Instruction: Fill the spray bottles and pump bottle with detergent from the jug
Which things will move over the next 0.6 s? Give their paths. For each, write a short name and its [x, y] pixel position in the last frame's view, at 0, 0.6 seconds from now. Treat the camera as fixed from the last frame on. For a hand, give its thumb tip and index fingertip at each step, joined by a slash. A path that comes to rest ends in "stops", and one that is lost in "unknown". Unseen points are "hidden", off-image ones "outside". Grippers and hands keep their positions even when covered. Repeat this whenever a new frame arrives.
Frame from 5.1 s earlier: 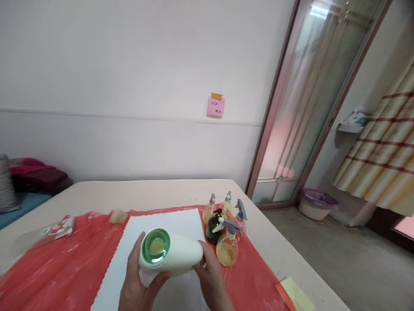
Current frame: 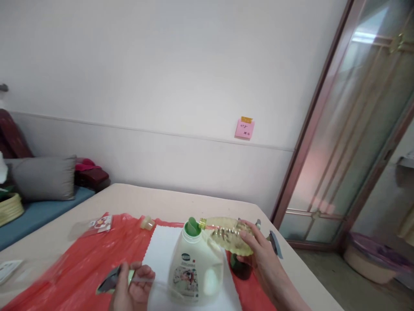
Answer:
ribbed yellow spray bottle: [230, 235] [214, 213]
right hand: [241, 229]/[238, 221] [218, 211]/[222, 195]

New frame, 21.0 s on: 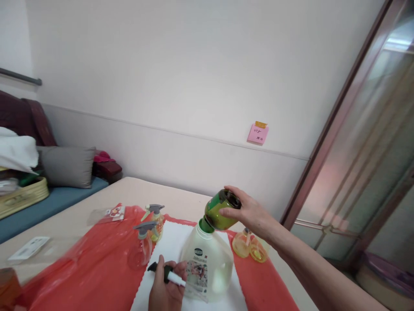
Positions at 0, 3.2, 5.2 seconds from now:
dark green pump bottle: [223, 210] outside [125, 267]
black pump head: [162, 271] [174, 277] [117, 261]
left hand: [167, 258]/[171, 264] [191, 271]/[187, 277] unknown

